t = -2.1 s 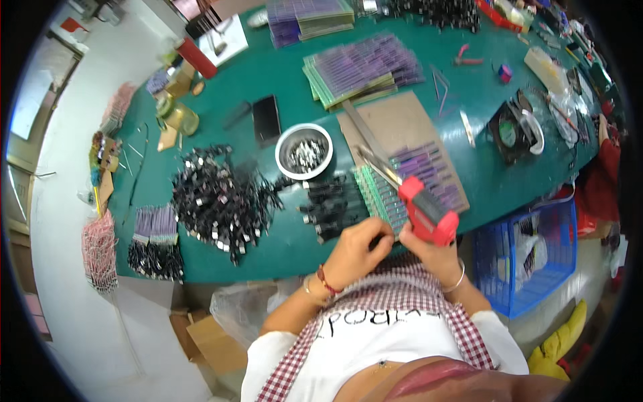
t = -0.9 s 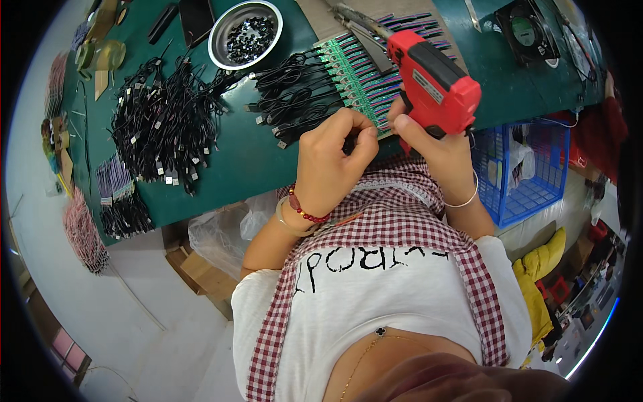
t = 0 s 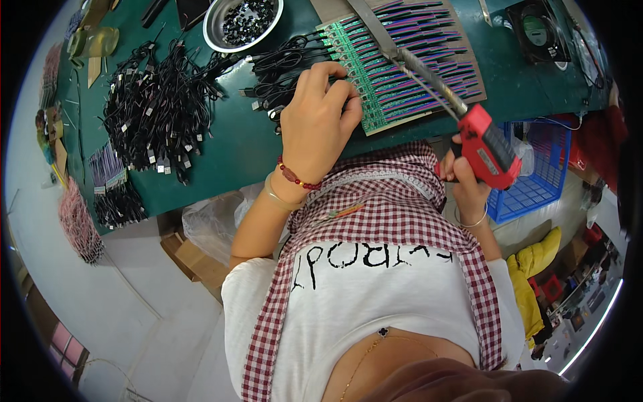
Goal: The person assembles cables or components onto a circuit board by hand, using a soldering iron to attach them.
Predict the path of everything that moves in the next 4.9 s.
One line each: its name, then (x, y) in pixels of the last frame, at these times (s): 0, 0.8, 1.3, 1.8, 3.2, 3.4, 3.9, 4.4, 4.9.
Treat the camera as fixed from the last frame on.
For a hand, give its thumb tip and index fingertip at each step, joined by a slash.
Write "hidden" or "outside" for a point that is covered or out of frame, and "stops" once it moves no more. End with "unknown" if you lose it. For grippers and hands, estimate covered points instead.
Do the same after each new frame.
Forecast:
red soldering gun: (484, 146) (468, 171) (465, 173) (470, 175) (441, 90) (455, 94) (446, 88) (440, 89) (446, 98)
black USB cable: (278, 114) (281, 118) (280, 118) (280, 118) hidden hidden (303, 118) stops
black USB cable: hidden hidden hidden hidden (300, 104) (306, 107) (365, 141) (346, 147) (352, 142)
left hand: (351, 99)/(349, 96) (354, 97)/(350, 98) (353, 97)/(347, 97) (354, 98)/(348, 98) (288, 99)/(290, 89) (309, 107)/(302, 100) (373, 144)/(369, 128) (373, 137)/(364, 142) (379, 136)/(373, 140)
right hand: (457, 159)/(455, 135) (438, 188)/(442, 176) (437, 187)/(441, 177) (441, 188)/(444, 177) (398, 122)/(402, 89) (392, 120)/(395, 92) (392, 127)/(393, 122) (396, 127)/(409, 85) (389, 137)/(400, 91)

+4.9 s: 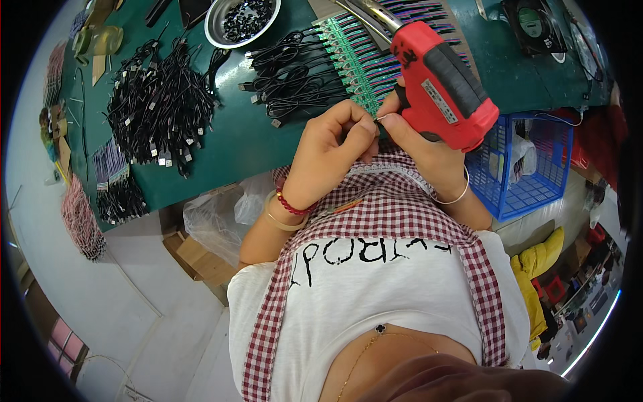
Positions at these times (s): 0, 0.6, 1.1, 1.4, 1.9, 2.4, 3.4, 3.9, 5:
red soldering gun: (439, 85) (426, 81) (438, 74) (481, 127) (468, 166) (470, 171) (469, 176) (481, 160) (469, 169)
black USB cable: (347, 131) (353, 129) (350, 127) (278, 136) (279, 134) (280, 133) (279, 125) (279, 122) (286, 135)
left hand: (374, 126)/(369, 130) (368, 122)/(361, 123) (362, 117)/(359, 114) (347, 99)/(346, 97) (349, 96)/(347, 96) (351, 96)/(347, 95) (352, 96)/(348, 94) (352, 99)/(349, 94) (354, 97)/(352, 90)
right hand: (384, 126)/(393, 80) (393, 120)/(397, 106) (394, 110)/(403, 89) (450, 141)/(448, 117) (441, 181)/(441, 175) (440, 184)/(442, 175) (441, 187)/(443, 176) (452, 171)/(450, 154) (440, 183)/(443, 175)

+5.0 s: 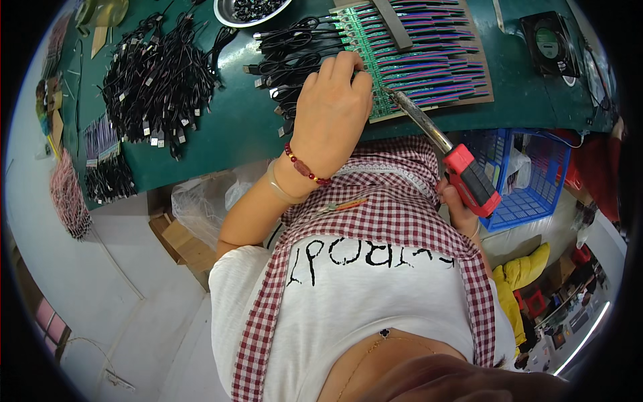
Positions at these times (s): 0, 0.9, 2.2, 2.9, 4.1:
red soldering gun: (469, 178) (490, 171) (512, 145) (512, 107) (429, 103)
black USB cable: (287, 125) (285, 126) (326, 108) (326, 108) hidden
black USB cable: hidden hidden (209, 61) (258, 60) (387, 136)
left hand: (362, 93)/(362, 85) (359, 93)/(358, 86) (212, 66)/(196, 59) (270, 71)/(280, 56) (397, 150)/(394, 142)
right hand: (439, 188)/(443, 181) (463, 179)/(464, 155) (496, 150)/(488, 128) (467, 119)/(474, 87) (406, 135)/(420, 101)

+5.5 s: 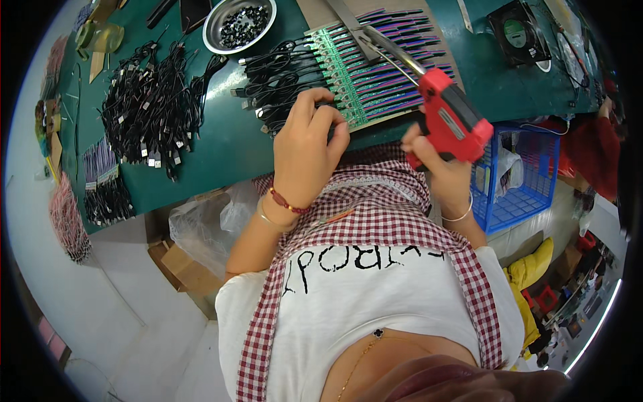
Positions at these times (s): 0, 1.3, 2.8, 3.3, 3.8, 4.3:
red soldering gun: (451, 116) (461, 186) (492, 151) (496, 134) (488, 126) (436, 100)
black USB cable: (331, 131) (275, 140) (301, 134) stops
black USB cable: hidden hidden hidden (181, 86) (210, 99) (277, 132)
left hand: (342, 125)/(337, 122) (343, 112)/(338, 110) (287, 99)/(275, 75) (192, 86)/(184, 87) (206, 98)/(208, 92) (283, 128)/(272, 130)
right hand: (414, 139)/(416, 122) (433, 196)/(434, 191) (472, 157)/(461, 135) (479, 139)/(469, 120) (450, 136)/(455, 110) (376, 132)/(391, 95)

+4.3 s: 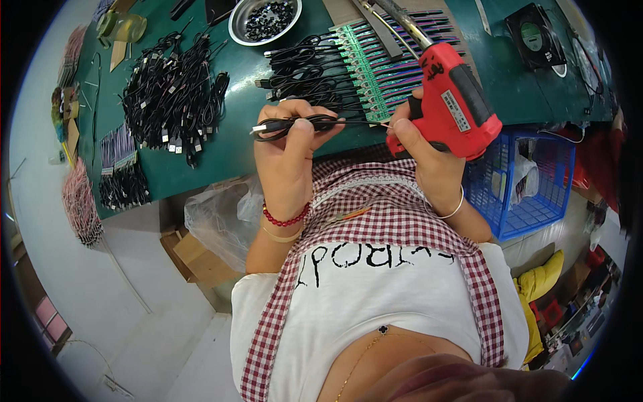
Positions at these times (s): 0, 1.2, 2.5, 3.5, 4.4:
red soldering gun: (453, 100) (457, 118) (433, 111) (437, 107) (478, 185)
black USB cable: (299, 125) (390, 136) (375, 149) (363, 146) (292, 123)
left hand: (305, 121)/(295, 123) (387, 150)/(391, 140) (386, 143)/(382, 143) (377, 134)/(377, 129) (364, 118)/(363, 114)
right hand: (395, 130)/(410, 94) (416, 130)/(418, 123) (401, 135)/(405, 118) (405, 131)/(408, 116) (451, 193)/(455, 176)

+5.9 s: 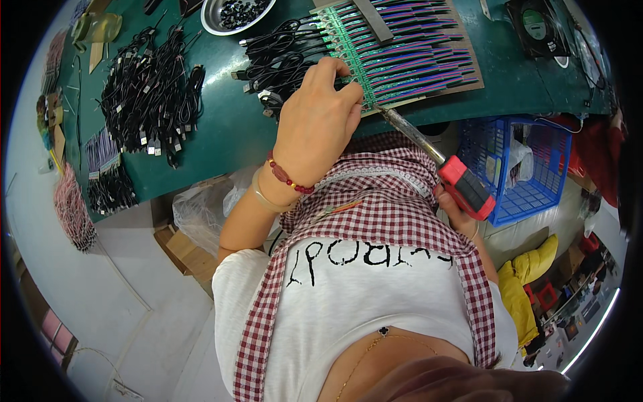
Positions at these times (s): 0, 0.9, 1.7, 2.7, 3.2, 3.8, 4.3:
red soldering gun: (464, 187) (521, 126) (441, 16) (444, 21) stops
green circuit board panel with purple strips: (390, 52) (390, 52) (364, 57) (360, 63) (363, 63) (365, 68) (359, 69)
black USB cable: (273, 105) (276, 102) (283, 116) stops
left hand: (355, 106)/(353, 98) (343, 114)/(345, 104) (323, 30)/(310, 18) (331, 35)/(328, 35) (335, 31)/(336, 35) (340, 32)/(332, 42) (332, 32)/(314, 36)
right hand: (436, 195)/(441, 185) (500, 137)/(492, 108) (426, 26)/(411, 14) (428, 32)/(415, 19) (435, 32)/(420, 21) unknown

